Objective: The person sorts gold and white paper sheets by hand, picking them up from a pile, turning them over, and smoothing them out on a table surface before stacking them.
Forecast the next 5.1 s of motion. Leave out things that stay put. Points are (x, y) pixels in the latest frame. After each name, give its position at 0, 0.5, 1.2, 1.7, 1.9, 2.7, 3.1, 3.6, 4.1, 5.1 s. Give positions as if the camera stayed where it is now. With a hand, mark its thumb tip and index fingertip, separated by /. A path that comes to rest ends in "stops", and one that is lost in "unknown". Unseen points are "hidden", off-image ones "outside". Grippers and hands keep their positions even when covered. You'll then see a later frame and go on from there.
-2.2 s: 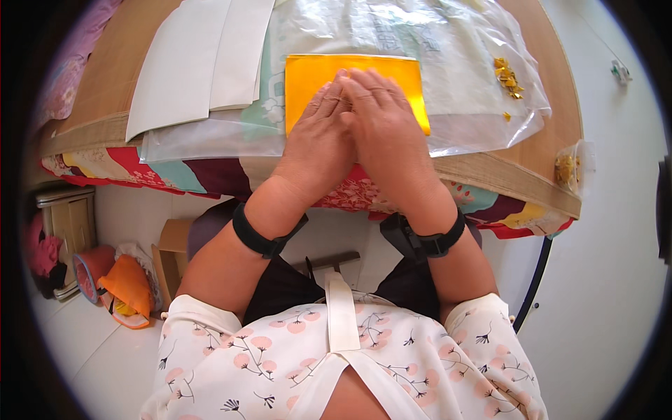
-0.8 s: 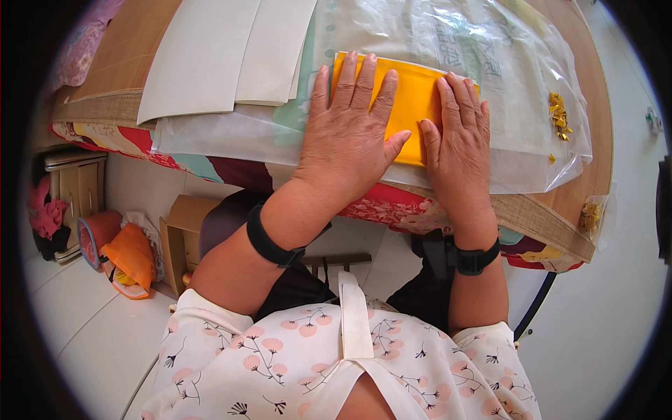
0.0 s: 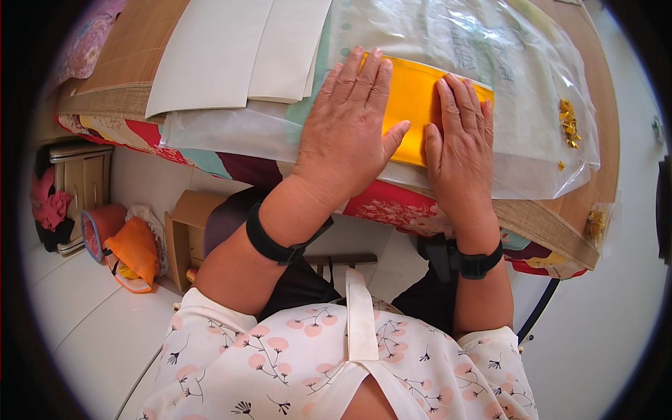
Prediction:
left hand: (403, 121)/(387, 60) (400, 121)/(391, 64) (409, 156)/(418, 97) (405, 149)/(413, 94) (411, 156)/(411, 92) (405, 158)/(411, 97) (405, 150)/(411, 92) (452, 169)/(452, 97) (433, 170)/(434, 99) (406, 158)/(396, 93)
right hand: (432, 125)/(446, 82) (433, 124)/(447, 82) (394, 143)/(415, 80) (388, 147)/(424, 85) (394, 143)/(432, 84) (396, 143)/(440, 82) (395, 150)/(438, 91) (438, 138)/(475, 96) (439, 134)/(475, 95) (408, 166)/(456, 105)

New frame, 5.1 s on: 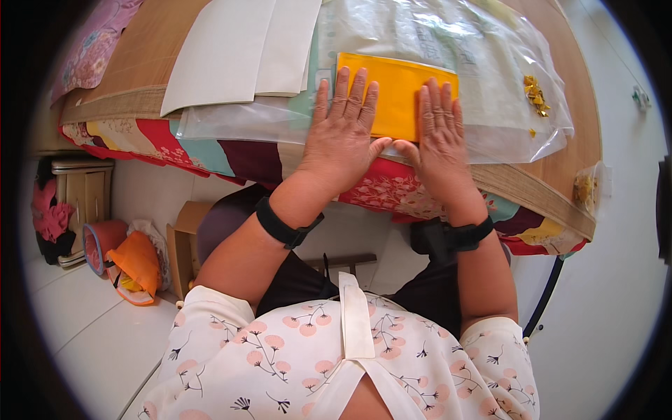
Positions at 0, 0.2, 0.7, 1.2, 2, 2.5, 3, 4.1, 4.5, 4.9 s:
left hand: (389, 136)/(374, 82) (389, 137)/(374, 81) (387, 138)/(389, 104) (386, 135)/(386, 105) (386, 104)/(380, 91) (382, 97)/(375, 92) (367, 96)/(362, 96) (361, 101)/(354, 98) (357, 100)/(345, 101) (356, 101)/(344, 101)
right hand: (391, 143)/(425, 87) (409, 143)/(440, 89) (417, 142)/(423, 106) (428, 136)/(428, 111) (440, 112)/(437, 105) (442, 109)/(443, 110) (441, 109)/(444, 110) (440, 108)/(443, 110) (438, 107)/(438, 103) (373, 140)/(375, 94)

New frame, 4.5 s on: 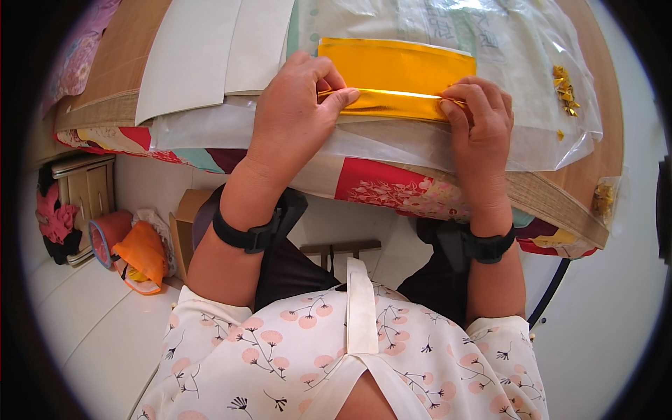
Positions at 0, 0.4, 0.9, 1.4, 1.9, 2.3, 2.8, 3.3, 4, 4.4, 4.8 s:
left hand: (348, 92)/(334, 93) (348, 92)/(332, 93) (401, 98)/(390, 50) (428, 141)/(401, 50) (428, 133)/(409, 57) (415, 119)/(412, 58) (400, 109)/(406, 54) (368, 102)/(388, 79) (359, 98)/(374, 79) (360, 98)/(356, 39) unknown
right hand: (451, 100)/(451, 96) (368, 141)/(369, 84) (371, 136)/(373, 86) (386, 131)/(378, 88) (426, 123)/(427, 76) (431, 107)/(431, 66) (375, 80)/(406, 34) (385, 83)/(402, 35) (430, 92)/(450, 44) (436, 98)/(460, 48) (435, 99)/(457, 47)

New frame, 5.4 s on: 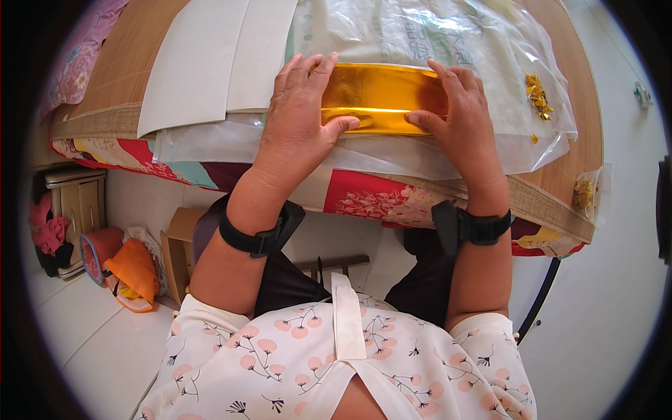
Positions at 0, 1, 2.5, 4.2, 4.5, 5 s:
stack of gold foil paper sheets: (380, 99) (376, 99) (377, 105) (373, 108) (378, 113) (389, 109)
left hand: (351, 117)/(337, 55) (348, 117)/(331, 60) (349, 118)/(333, 90) (349, 120)/(329, 70) (352, 117)/(330, 93) (351, 116)/(321, 91)
right hand: (414, 112)/(433, 66) (415, 113)/(442, 99) (431, 114)/(439, 102) (434, 115)/(437, 107) (440, 123)/(447, 112) (441, 121)/(447, 109)

